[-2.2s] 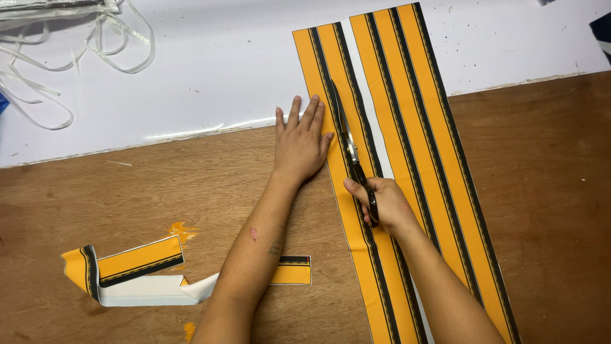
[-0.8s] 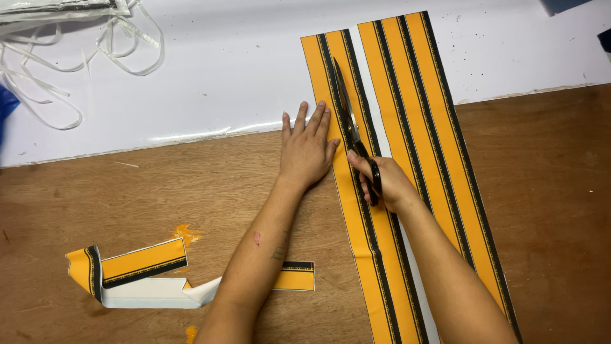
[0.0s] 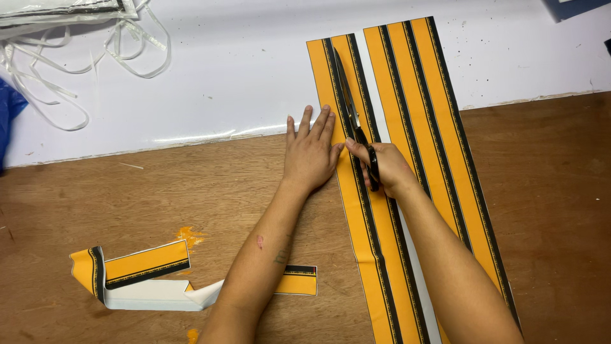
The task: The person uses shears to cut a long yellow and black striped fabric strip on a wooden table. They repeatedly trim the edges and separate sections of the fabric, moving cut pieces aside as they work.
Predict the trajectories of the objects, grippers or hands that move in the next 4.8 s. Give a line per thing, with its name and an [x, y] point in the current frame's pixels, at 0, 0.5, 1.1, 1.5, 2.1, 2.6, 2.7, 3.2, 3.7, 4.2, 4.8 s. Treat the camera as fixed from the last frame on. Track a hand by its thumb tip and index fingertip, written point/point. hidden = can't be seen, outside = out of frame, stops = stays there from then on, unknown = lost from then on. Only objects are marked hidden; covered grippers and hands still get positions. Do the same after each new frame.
black-handled shears: [357, 128] [351, 111] [349, 109] [392, 168] outside [539, 342] [537, 340] [457, 343] outside [519, 338] outside
narrow yellow and black fabric strip: [124, 288] [124, 288] [124, 288] [124, 288] [124, 288] [124, 288] [184, 274] [284, 289] outside outside outside
narrow yellow and black fabric strip: [355, 199] [355, 199] [355, 199] [360, 210] [342, 222] [205, 287] [209, 290] [271, 279] outside [580, 288] [601, 314]
left hand: [341, 143]/[331, 113] [342, 144]/[330, 114] [342, 145]/[330, 115] [343, 143]/[337, 125] [268, 171]/[276, 162] [169, 231]/[123, 210] [203, 242]/[163, 214] [279, 235]/[268, 215] outside [470, 286]/[482, 257] [560, 257]/[551, 250]
right hand: [346, 141]/[361, 164] [341, 123]/[358, 148] [340, 123]/[356, 146] [392, 201]/[396, 215] outside outside outside outside outside outside outside

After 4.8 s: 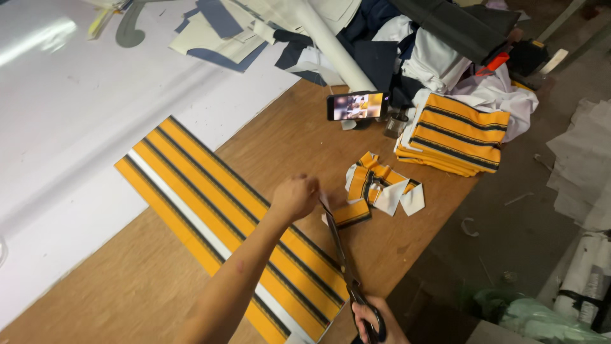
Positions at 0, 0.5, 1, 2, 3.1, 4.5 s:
black-handled shears: [350, 280] [353, 297] [340, 286] outside outside outside
narrow yellow and black fabric strip: [387, 187] [394, 186] [322, 165] stops
narrow yellow and black fabric strip: [351, 208] [373, 185] [334, 164] stops
left hand: [316, 192]/[314, 191] [376, 189]/[386, 183] [302, 219]/[298, 203] outside/[281, 335] outside/[282, 343] outside/[279, 343]
right hand: [355, 302]/[361, 317] [353, 318]/[354, 321] [347, 316]/[354, 324] outside outside outside

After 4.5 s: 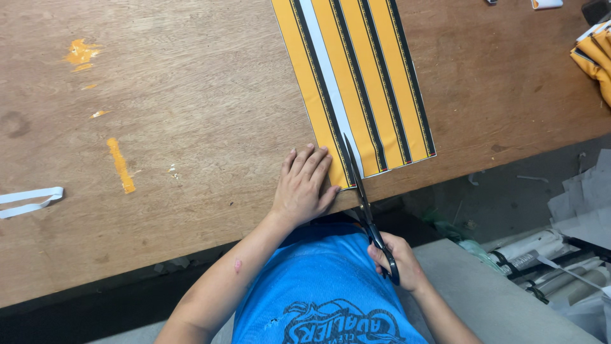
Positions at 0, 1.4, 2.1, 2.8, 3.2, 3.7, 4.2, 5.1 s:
black-handled shears: [365, 207] [357, 185] [355, 171] [352, 158] [348, 149] [344, 142] [343, 124] [337, 104]
left hand: [337, 187]/[328, 155] [336, 188]/[326, 155] [335, 188]/[326, 156] [334, 183]/[325, 152] [321, 125]/[306, 81] stops
right hand: [368, 246]/[375, 255] [357, 218]/[363, 230] [353, 202]/[362, 217] [349, 193]/[360, 207] [346, 181]/[354, 196] [342, 176]/[351, 189] [341, 157]/[349, 173] [337, 137]/[345, 155]

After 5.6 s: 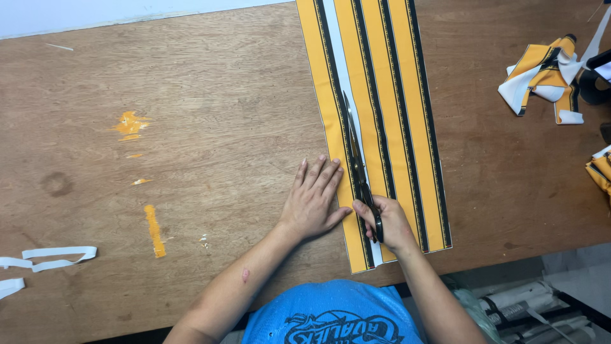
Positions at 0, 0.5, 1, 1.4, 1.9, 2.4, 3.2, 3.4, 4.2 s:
black-handled shears: [360, 172] [360, 158] [354, 144] [356, 142] [355, 118] [358, 104] [351, 78] [352, 69] [348, 52]
left hand: [349, 210]/[337, 167] [350, 210]/[338, 167] [349, 208]/[338, 165] [334, 105]/[322, 64] [332, 86]/[316, 40] [334, 83]/[317, 36] [333, 79]/[316, 30] stops
right hand: [354, 203]/[363, 219] [357, 185]/[362, 203] [348, 173]/[357, 190] [350, 164]/[359, 184] [349, 141]/[358, 162] [349, 128]/[357, 150] [341, 105]/[352, 127] [343, 92]/[356, 117] [334, 78]/[346, 99]

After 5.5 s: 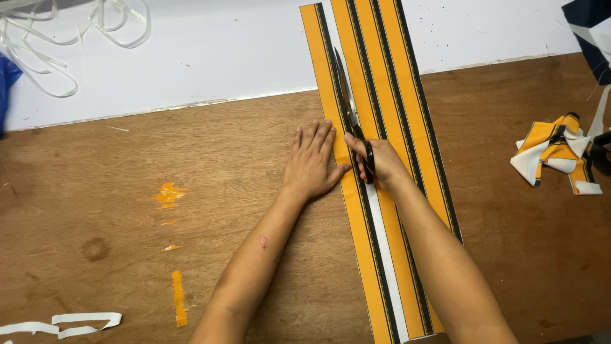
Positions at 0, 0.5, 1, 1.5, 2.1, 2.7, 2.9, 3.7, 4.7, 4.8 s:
black-handled shears: [353, 120] [349, 97] [345, 85] [341, 74] [339, 61] [337, 59] [335, 56] [539, 282] [564, 288] [564, 288]
narrow yellow and black fabric strip: [352, 191] [352, 191] [352, 191] [352, 191] [352, 191] [352, 191] [352, 191] [356, 256] outside outside
left hand: [347, 165]/[331, 127] [346, 164]/[330, 126] [345, 162]/[329, 123] [346, 162]/[328, 123] [344, 161]/[328, 121] [345, 163]/[328, 123] [345, 163]/[328, 124] [359, 307]/[356, 285] [508, 223]/[514, 193] [459, 258]/[466, 231]
right hand: [346, 135]/[359, 157] [341, 111]/[354, 135] [338, 99]/[352, 124] [334, 88]/[348, 112] [330, 73]/[345, 98] [328, 73]/[344, 96] [327, 70]/[343, 94] [504, 291]/[505, 303] [531, 297]/[527, 305] [529, 297]/[525, 302]

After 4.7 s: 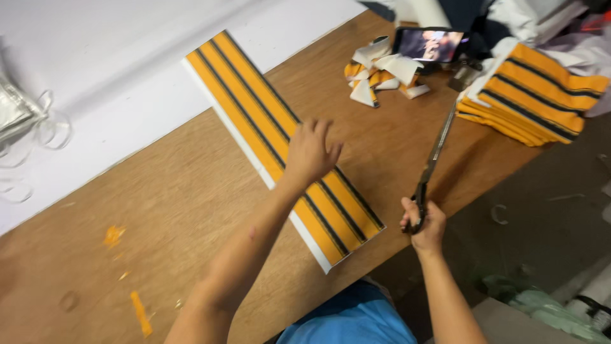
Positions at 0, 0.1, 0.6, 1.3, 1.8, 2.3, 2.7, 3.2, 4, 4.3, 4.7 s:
black-handled shears: [424, 182] [426, 182] [396, 284] [372, 316] [372, 319] [376, 326] [375, 328] [357, 299] [358, 300] [360, 301] [344, 280]
left hand: [338, 146]/[328, 123] [328, 191]/[320, 167] [331, 275]/[325, 262] [328, 281]/[327, 272] [328, 284]/[328, 275] [326, 285]/[328, 275] [326, 285]/[327, 276] [329, 290]/[329, 279] stops
right hand: [406, 201]/[410, 210] [407, 202]/[410, 209] [407, 335]/[421, 334] outside outside outside outside [366, 340]/outside [367, 340]/outside [368, 342]/outside [349, 310]/[364, 321]

